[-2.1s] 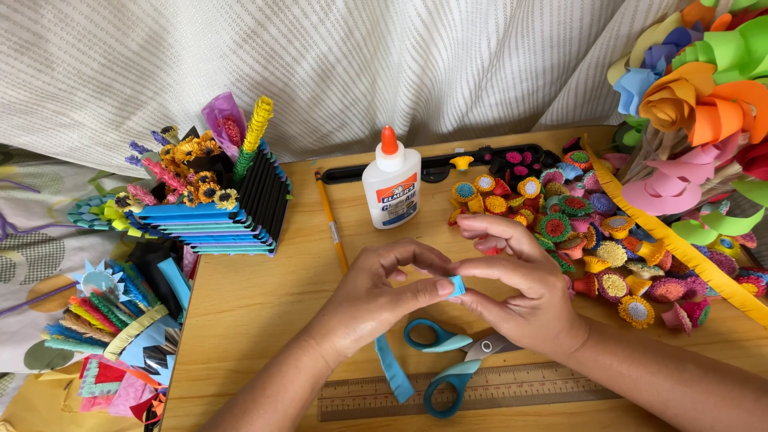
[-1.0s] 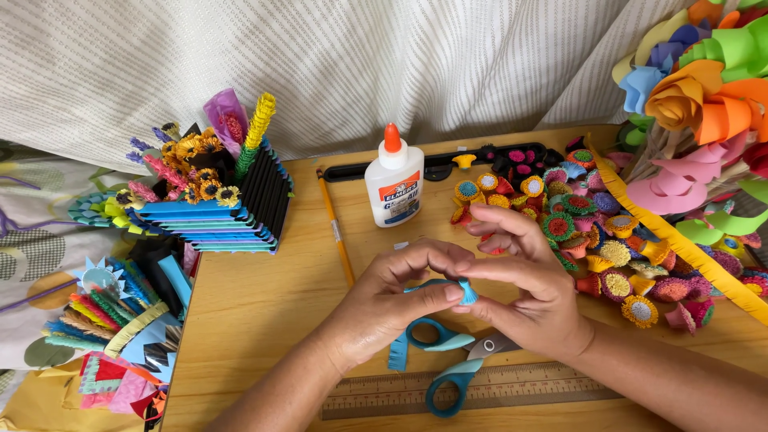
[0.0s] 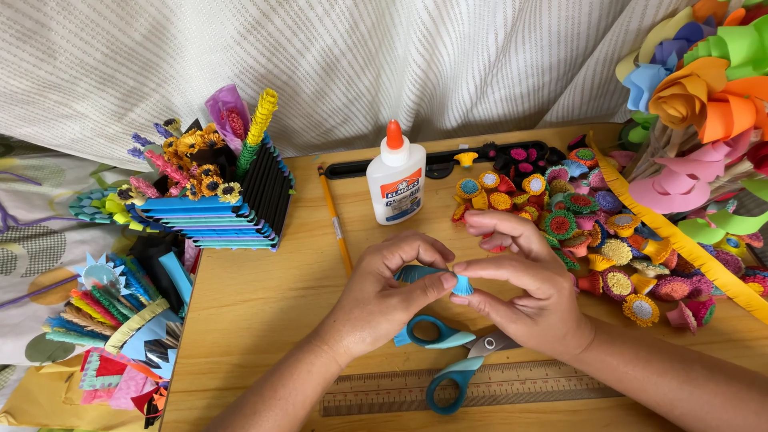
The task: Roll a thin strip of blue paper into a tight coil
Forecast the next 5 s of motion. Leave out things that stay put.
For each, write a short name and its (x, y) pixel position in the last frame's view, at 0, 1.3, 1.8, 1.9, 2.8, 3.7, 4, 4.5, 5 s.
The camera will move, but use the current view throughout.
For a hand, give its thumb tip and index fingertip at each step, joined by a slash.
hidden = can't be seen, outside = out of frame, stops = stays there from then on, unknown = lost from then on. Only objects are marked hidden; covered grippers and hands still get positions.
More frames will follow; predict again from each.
left hand: (455, 277)/(447, 274) (454, 281)/(445, 277) (456, 297)/(464, 278) (455, 296)/(462, 283) (453, 286)/(445, 279) (460, 292)/(459, 279) (463, 290)/(456, 279) (454, 288)/(439, 287) (454, 290)/(443, 281)
right hand: (462, 290)/(454, 271) (462, 286)/(456, 268) (457, 312)/(456, 286) (456, 311)/(461, 273) (461, 290)/(455, 271) (450, 309)/(454, 265) (457, 297)/(451, 272) (460, 289)/(451, 269) (455, 308)/(450, 280)

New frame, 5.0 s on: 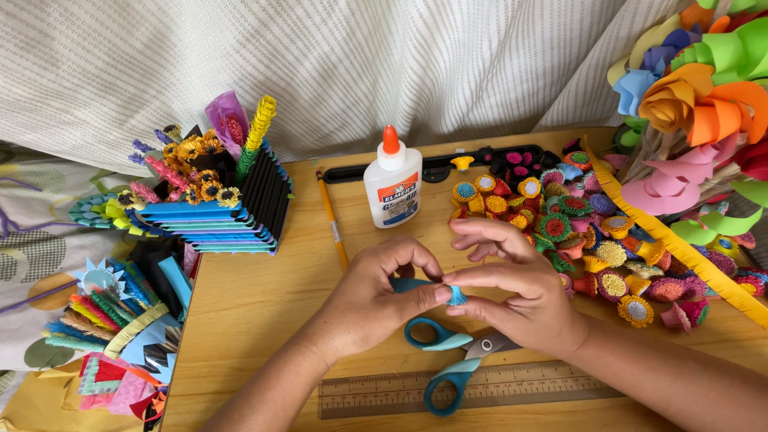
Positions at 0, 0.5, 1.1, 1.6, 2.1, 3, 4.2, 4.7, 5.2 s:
blue fringed paper strip coil: (456, 295) (462, 295) (456, 283) (456, 282) (456, 279) (456, 279) (452, 283) (458, 302) (458, 296)
left hand: (450, 291)/(438, 282) (457, 293)/(450, 292) (451, 287)/(432, 290) (452, 283)/(444, 283) (453, 286)/(452, 278) (448, 281)/(439, 282) (443, 278)/(438, 283) (450, 297)/(462, 278) (454, 294)/(450, 286)
right hand: (451, 309)/(445, 281) (454, 300)/(444, 276) (456, 287)/(448, 270) (452, 287)/(448, 269) (458, 283)/(452, 266) (458, 281)/(451, 264) (449, 288)/(447, 269) (453, 317)/(448, 286) (450, 301)/(444, 275)

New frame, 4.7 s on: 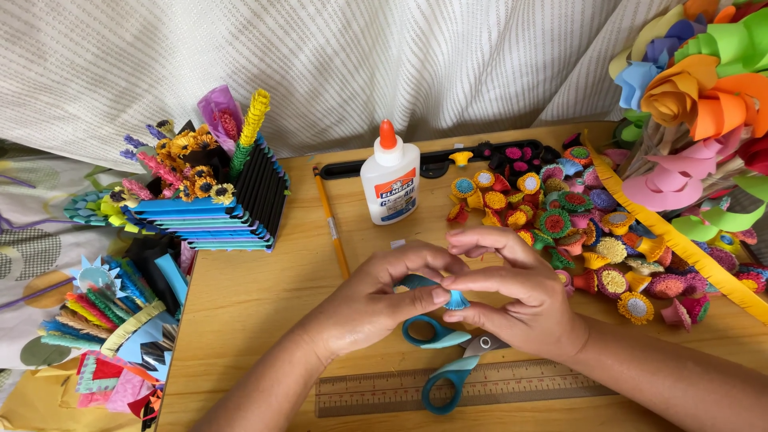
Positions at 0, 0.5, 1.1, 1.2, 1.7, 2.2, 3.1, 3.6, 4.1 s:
blue fringed paper strip coil: (456, 300) (456, 294) (455, 285) (454, 285) (456, 290) (455, 284) (463, 285) (457, 283) (459, 292)
left hand: (448, 295)/(460, 275) (452, 291)/(448, 283) (450, 288)/(433, 286) (445, 285)/(433, 283) (448, 284)/(435, 286) (449, 283)/(450, 273) (460, 286)/(452, 277) (450, 281)/(440, 278) (454, 288)/(458, 273)
right hand: (451, 315)/(446, 284) (448, 299)/(442, 272) (456, 287)/(448, 269) (456, 287)/(447, 268) (453, 300)/(447, 275) (446, 305)/(445, 267) (463, 284)/(452, 267) (454, 286)/(448, 268) (452, 310)/(449, 276)

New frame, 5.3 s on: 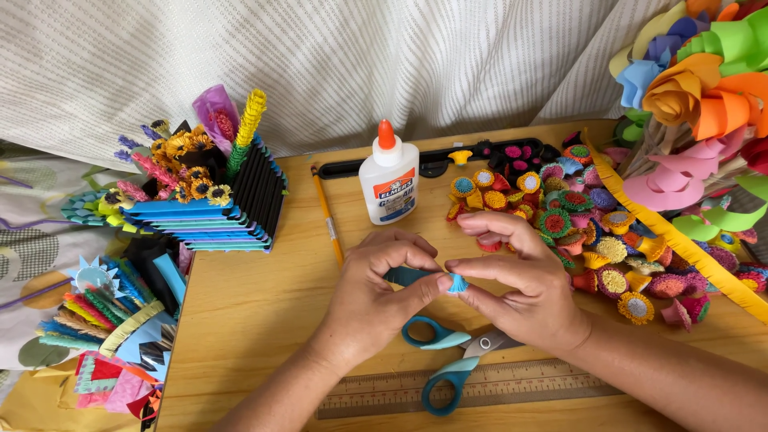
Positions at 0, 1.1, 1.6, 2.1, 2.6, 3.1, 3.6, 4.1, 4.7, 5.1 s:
left hand: (453, 278)/(441, 276) (448, 281)/(441, 277) (456, 283)/(457, 276) (461, 284)/(448, 278) (447, 281)/(437, 282) (452, 288)/(458, 281) (458, 290)/(444, 284) (446, 281)/(438, 283) (453, 294)/(446, 280) (459, 292)/(448, 280)
right hand: (457, 284)/(450, 267) (462, 287)/(451, 272) (455, 294)/(461, 252) (460, 287)/(452, 268) (462, 290)/(451, 272) (447, 317)/(461, 260) (456, 289)/(445, 274) (457, 285)/(448, 268) (446, 305)/(448, 267) (456, 291)/(446, 273)

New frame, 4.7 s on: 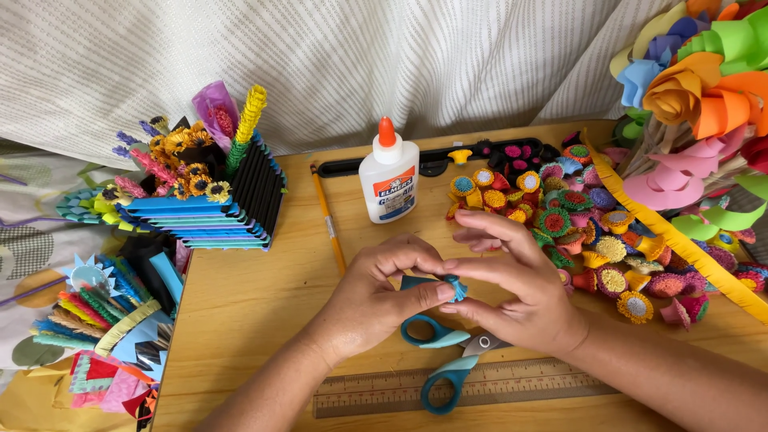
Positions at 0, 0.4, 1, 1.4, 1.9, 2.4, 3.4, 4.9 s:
blue fringed paper strip coil: (457, 289) (461, 288) (453, 284) (458, 300) (453, 298) (438, 268) (451, 276) (446, 267)
left hand: (452, 292)/(446, 279) (458, 290)/(447, 279) (447, 278)/(438, 278) (448, 297)/(457, 275) (451, 295)/(439, 283) (449, 271)/(436, 266) (443, 276)/(437, 274) (437, 270)/(433, 265)
right hand: (445, 304)/(447, 265) (455, 290)/(445, 271) (456, 286)/(446, 268) (454, 306)/(448, 285) (448, 303)/(443, 274) (448, 293)/(452, 268) (450, 293)/(452, 258) (457, 275)/(454, 248)

